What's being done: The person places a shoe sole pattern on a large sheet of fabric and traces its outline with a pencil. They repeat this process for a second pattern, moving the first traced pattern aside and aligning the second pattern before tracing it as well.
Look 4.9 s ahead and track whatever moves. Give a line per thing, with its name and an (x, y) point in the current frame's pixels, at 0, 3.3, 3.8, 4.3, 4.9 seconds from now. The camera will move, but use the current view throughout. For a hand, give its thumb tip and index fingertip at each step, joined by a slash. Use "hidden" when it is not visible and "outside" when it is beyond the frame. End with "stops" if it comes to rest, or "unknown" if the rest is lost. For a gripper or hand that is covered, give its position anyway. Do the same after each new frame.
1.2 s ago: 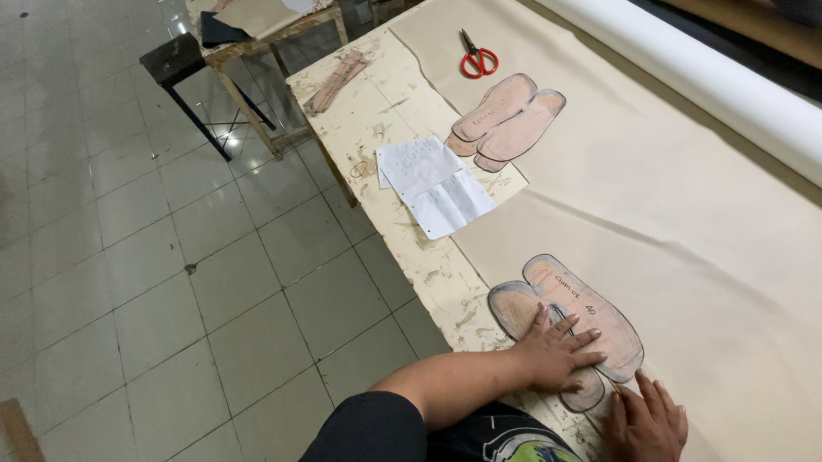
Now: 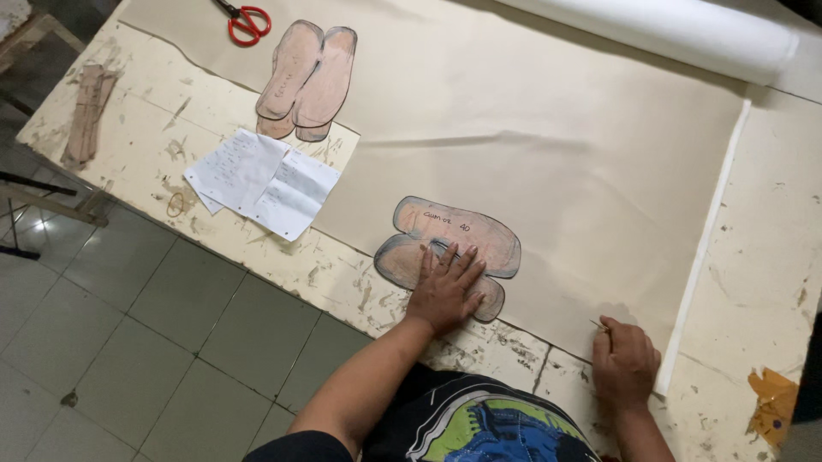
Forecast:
double sole cardboard pattern marked 40: (450, 254) (406, 281) (406, 281) (406, 281) (414, 282)
thin yellow pencil: (600, 325) hidden hidden hidden (566, 319)

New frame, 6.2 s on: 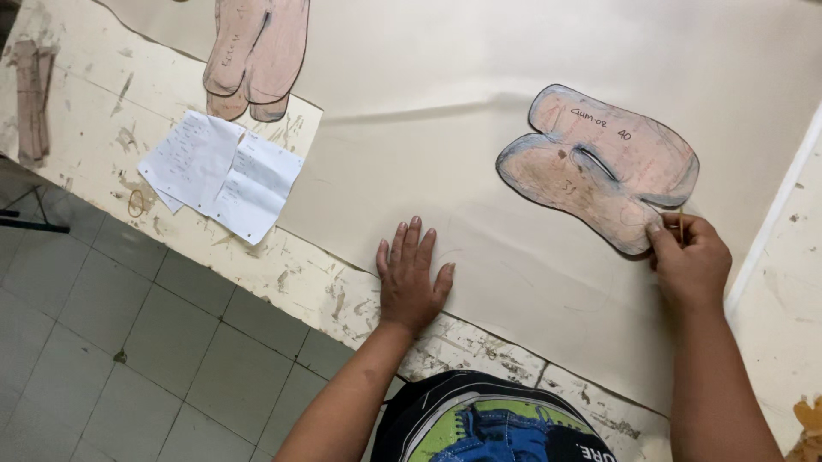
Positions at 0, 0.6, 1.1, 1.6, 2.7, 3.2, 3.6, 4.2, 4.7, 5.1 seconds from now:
double sole cardboard pattern marked 40: (597, 167) (597, 168) (647, 186) (647, 186) (643, 192) (642, 188) (640, 188) (637, 188) (620, 178) (615, 169)
thin yellow pencil: (681, 227) (682, 235) (760, 269) (714, 280) (705, 287) (705, 281) (708, 281) (706, 281) (694, 270) (686, 244)
left hand: (448, 267)/(430, 232) (447, 267)/(429, 233) (437, 269)/(420, 232) (447, 259)/(435, 230) (526, 219)/(525, 191) (525, 216)/(526, 190) (523, 218)/(524, 190) (523, 217)/(523, 190) (512, 206)/(512, 175) (399, 253)/(395, 229)
right hand: (652, 225)/(662, 223) (654, 227)/(662, 222) (749, 275)/(755, 263) (709, 281)/(713, 266) (697, 290)/(702, 277) (692, 277)/(700, 264) (694, 275)/(699, 262) (693, 275)/(698, 264) (671, 252)/(691, 250) (671, 235)/(698, 228)

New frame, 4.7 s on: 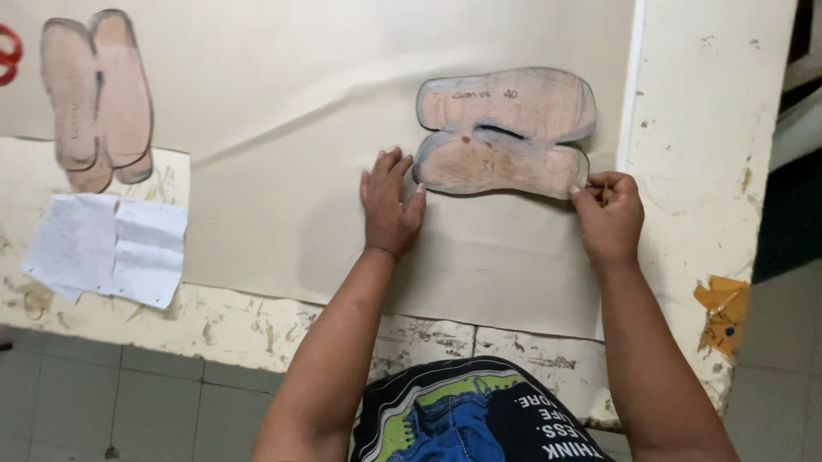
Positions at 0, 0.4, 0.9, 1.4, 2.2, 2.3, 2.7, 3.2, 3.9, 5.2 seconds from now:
double sole cardboard pattern marked 40: (505, 133) (507, 123) (524, 102) (407, 95) (353, 107) (354, 110) (342, 143) (129, 239) (23, 274) outside
thin yellow pencil: (602, 196) (592, 173) hidden hidden (437, 161) (439, 154) hidden hidden hidden (145, 135)
left hand: (420, 190)/(411, 159) (328, 270)/(318, 247) (346, 283)/(320, 257) (349, 306)/(341, 278) (253, 245)/(250, 229) (256, 255)/(254, 242) (217, 295)/(219, 283) (130, 345)/(50, 332) (50, 292)/(21, 263) outside
right hand: (578, 186)/(595, 179) (576, 169)/(597, 155) (596, 148)/(612, 134) (453, 147)/(482, 130) (411, 161)/(435, 145) (413, 165)/(431, 151) (396, 205)/(395, 205) (242, 284)/(247, 279) (138, 345)/(143, 335) (137, 141)/(152, 129)

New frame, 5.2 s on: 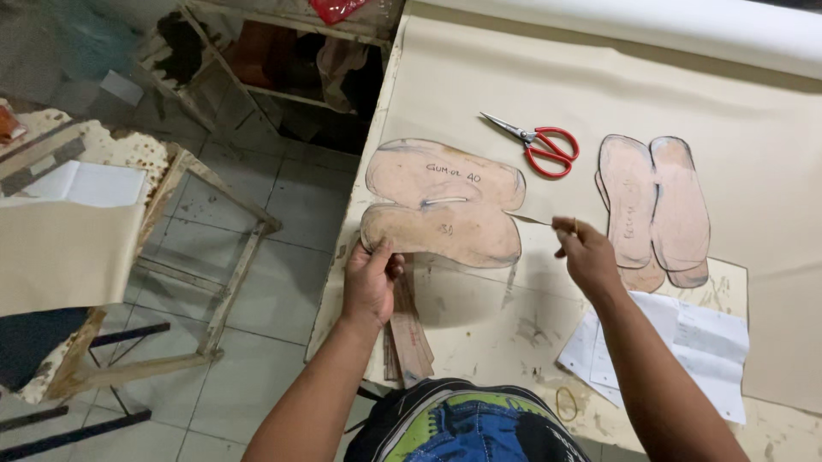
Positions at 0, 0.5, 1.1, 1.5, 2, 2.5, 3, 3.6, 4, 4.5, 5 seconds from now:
double sole cardboard pattern marked 40: (443, 204) (439, 157) (481, 169) (483, 176) (474, 173) (460, 165) stops
thin yellow pencil: (560, 228) (555, 226) (550, 223) (546, 221) (560, 207) (541, 208) stops
red-handled scissors: (536, 142) (543, 164) (645, 195) stops
left hand: (388, 239)/(388, 236) (385, 196)/(382, 183) (419, 195)/(397, 171) (400, 184)/(391, 184) (385, 187)/(382, 186) (383, 195)/(387, 176) stops
right hand: (561, 234)/(557, 223) (564, 199)/(575, 188) (638, 233)/(664, 230) (520, 227)/(551, 216) (531, 206)/(541, 209) (517, 211)/(523, 207) stops

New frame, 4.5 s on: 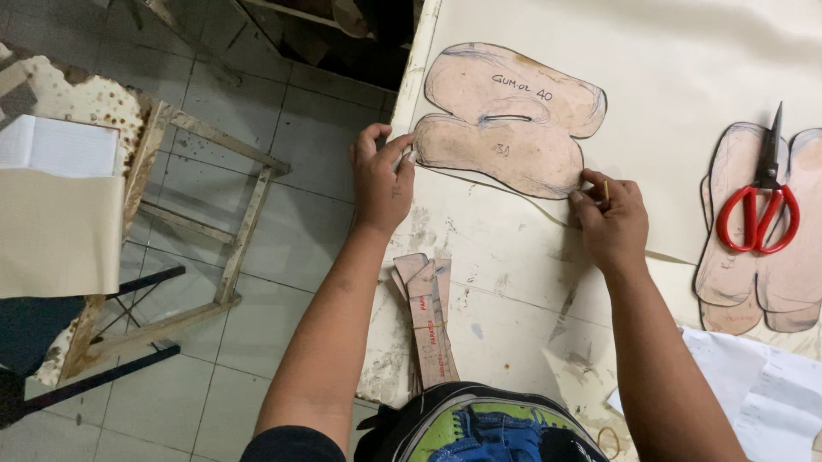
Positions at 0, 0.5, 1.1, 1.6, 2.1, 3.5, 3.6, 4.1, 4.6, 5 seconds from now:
thin yellow pencil: (606, 193) (607, 192) (602, 191) (566, 132) hidden (452, 105) (442, 89) (472, 40) (600, 81) (608, 124)
left hand: (408, 160)/(413, 138) (408, 160)/(414, 138) (423, 153)/(433, 144) (547, 189)/(534, 171) (569, 184)/(568, 160) (531, 151)/(535, 157) (536, 145)/(530, 133) (538, 177)/(526, 131) stops
right hand: (575, 195)/(584, 175) (576, 194)/(584, 175) (576, 196)/(585, 175) (570, 140)/(564, 133) (501, 167)/(503, 166) (448, 96)/(457, 93) (434, 85)/(443, 82) (477, 24)/(480, 25) (612, 74)/(611, 74) (615, 123)/(614, 122)

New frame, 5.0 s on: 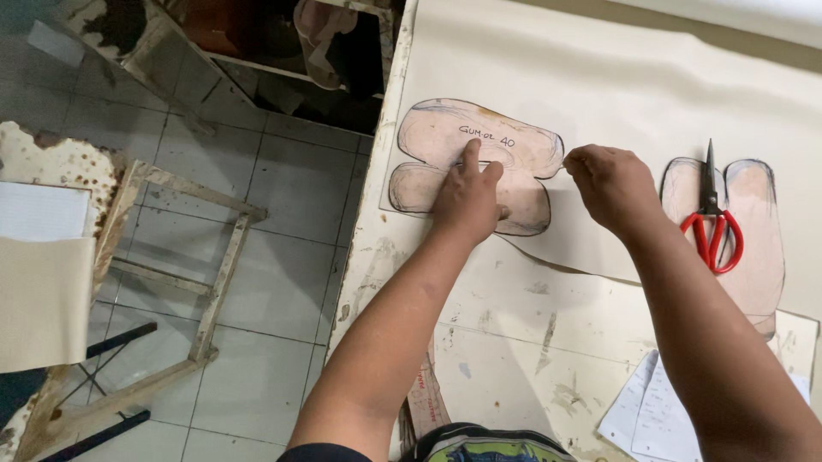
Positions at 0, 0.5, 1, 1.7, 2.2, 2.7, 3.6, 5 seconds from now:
thin yellow pencil: (565, 164) (545, 179) (541, 230) (459, 217) (542, 235) (556, 195) (576, 138) (438, 163)
left hand: (506, 214)/(496, 173) (504, 214)/(498, 174) (475, 185)/(494, 172) (463, 184)/(484, 168) (476, 198)/(493, 194) (499, 220)/(494, 196) (503, 221)/(498, 197) (503, 220)/(492, 189)
right hand: (571, 164)/(570, 162) (554, 178)/(556, 174) (544, 233)/(546, 227) (465, 223)/(463, 214) (551, 238)/(552, 233) (561, 186)/(564, 184) (584, 127)/(585, 128) (442, 158)/(447, 158)

